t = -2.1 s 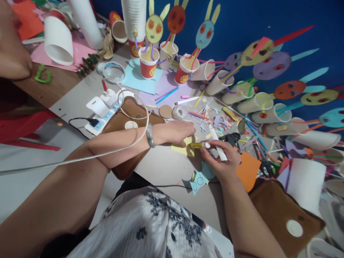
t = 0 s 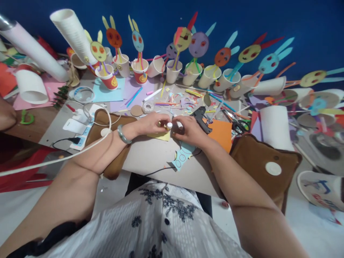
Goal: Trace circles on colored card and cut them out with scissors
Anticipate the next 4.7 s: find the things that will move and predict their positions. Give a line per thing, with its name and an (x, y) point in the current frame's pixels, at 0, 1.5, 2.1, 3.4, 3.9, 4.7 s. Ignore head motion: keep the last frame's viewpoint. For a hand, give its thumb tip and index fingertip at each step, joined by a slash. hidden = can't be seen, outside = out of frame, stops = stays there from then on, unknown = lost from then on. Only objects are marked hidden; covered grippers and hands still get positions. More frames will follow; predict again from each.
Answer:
white marker pen: (180, 125) (187, 124) (184, 128) (183, 133) (180, 142) (175, 141)
right hand: (175, 133)/(172, 125) (183, 126)/(183, 125) (180, 130)/(181, 131) (181, 134)/(181, 136) (174, 142)/(177, 145) (166, 144)/(167, 148)

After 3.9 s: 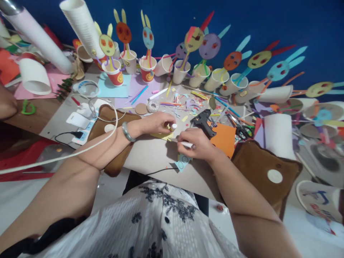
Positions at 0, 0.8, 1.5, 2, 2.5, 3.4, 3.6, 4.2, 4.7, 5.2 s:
white marker pen: (184, 143) (179, 142) (175, 141) (198, 119) (176, 103) (167, 107) (166, 107) (169, 107) (174, 107) (181, 110)
right hand: (178, 143)/(181, 146) (169, 144)/(170, 148) (175, 145)/(177, 148) (191, 121)/(194, 122) (171, 109)/(174, 110) (163, 116)/(168, 118) (162, 118)/(171, 119) (165, 117)/(171, 118) (168, 116)/(176, 118) (173, 117)/(179, 118)

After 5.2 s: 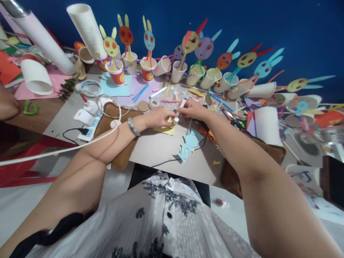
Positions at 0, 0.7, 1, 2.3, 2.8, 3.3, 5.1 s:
white marker pen: (182, 105) (206, 104) (194, 117) (185, 120) (189, 116) (199, 123) (270, 188)
yellow glue bottle with white cap: (175, 120) (173, 110) (163, 98) (165, 93) (172, 104) (190, 108) (190, 108)
left hand: (172, 125)/(174, 123) (173, 113)/(170, 110) (166, 103)/(166, 98) (163, 101)/(166, 92) (171, 106)/(169, 105) (164, 112)/(167, 109) (162, 125)/(165, 118)
right hand: (175, 113)/(180, 113) (201, 99)/(205, 102) (189, 115)/(186, 112) (182, 130)/(176, 129) (182, 126)/(178, 126) (193, 131)/(189, 131) (203, 237)/(237, 225)

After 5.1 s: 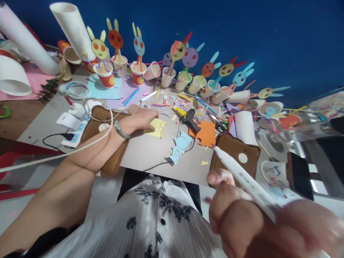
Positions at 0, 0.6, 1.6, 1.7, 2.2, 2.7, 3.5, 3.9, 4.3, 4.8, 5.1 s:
white marker pen: (248, 185) (189, 150) (192, 148) (192, 148) (236, 189) (228, 139) (147, 82) (144, 80) (145, 81) (164, 76) (180, 89)
yellow card with traced circles: (156, 128) (152, 128) (148, 125) (148, 125) (148, 124) (148, 123) (144, 125) stops
pink and white marker cap: hidden hidden hidden hidden hidden hidden hidden hidden hidden (152, 90) (159, 97)
left hand: (153, 128)/(156, 120) (150, 120)/(155, 118) (145, 115)/(152, 116) (146, 114)/(152, 115) (144, 110)/(150, 110) (145, 109)/(150, 108) (155, 118)/(155, 118) (155, 119)/(154, 121) (155, 120)/(154, 122) (156, 116)/(156, 117) (163, 107)/(162, 103)
right hand: (194, 237)/(223, 222) (176, 161)/(179, 160) (179, 158)/(182, 156) (178, 159)/(181, 156) outside/(217, 198) (214, 195)/(211, 149) (148, 95)/(145, 94) (144, 96)/(142, 91) (146, 95)/(142, 90) (150, 90)/(151, 87) (159, 99)/(175, 95)

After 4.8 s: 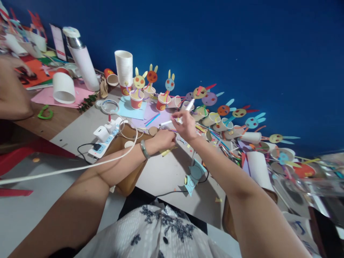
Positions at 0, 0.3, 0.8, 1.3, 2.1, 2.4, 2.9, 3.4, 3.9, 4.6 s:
white marker pen: (188, 110) (205, 125) (213, 134) (198, 137) (188, 136) (186, 137) (205, 146) hidden hidden hidden
pink and white marker cap: (175, 118) (182, 127) (180, 126) (180, 127) (177, 132) (178, 132) (179, 133) (179, 145) (176, 147) hidden
left hand: (174, 141)/(172, 142) (184, 135)/(182, 132) (183, 130)/(180, 130) (181, 125)/(180, 126) (179, 129)/(176, 135) (182, 126)/(182, 133) (179, 136)/(178, 137) (178, 140)/(178, 140) (177, 141)/(178, 141) (180, 145)/(179, 144)
right hand: (173, 118)/(174, 116) (184, 130)/(199, 129) (215, 132)/(204, 126) (197, 137)/(199, 136) (185, 135)/(185, 136) (183, 136)/(184, 138) (207, 147)/(203, 144) (207, 150)/(208, 148) (204, 158)/(207, 159) (200, 163)/(204, 164)

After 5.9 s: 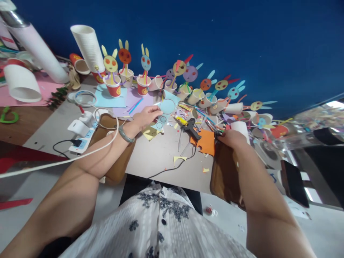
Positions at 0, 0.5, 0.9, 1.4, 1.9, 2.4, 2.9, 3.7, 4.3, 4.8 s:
light blue card with traced circles: (166, 111) (165, 112) (168, 113) (169, 119) (170, 116) (172, 121) (173, 124) stops
black-handled scissors: (218, 131) (239, 114) (190, 123) (186, 128) (182, 134) stops
left hand: (163, 113)/(163, 115) (164, 116)/(163, 117) (166, 119)/(164, 117) (169, 124)/(168, 121) (168, 118)/(166, 120) (172, 123)/(168, 127) (172, 126)/(169, 129) (172, 127)/(169, 130) (174, 128)/(169, 130) (174, 124)/(171, 128)
right hand: (216, 135)/(223, 138) (231, 122)/(237, 125) (185, 130)/(188, 136) (179, 133)/(180, 134) (179, 141)/(177, 142) (178, 143)/(177, 143) (179, 140)/(178, 143) (179, 139)/(178, 143) stops

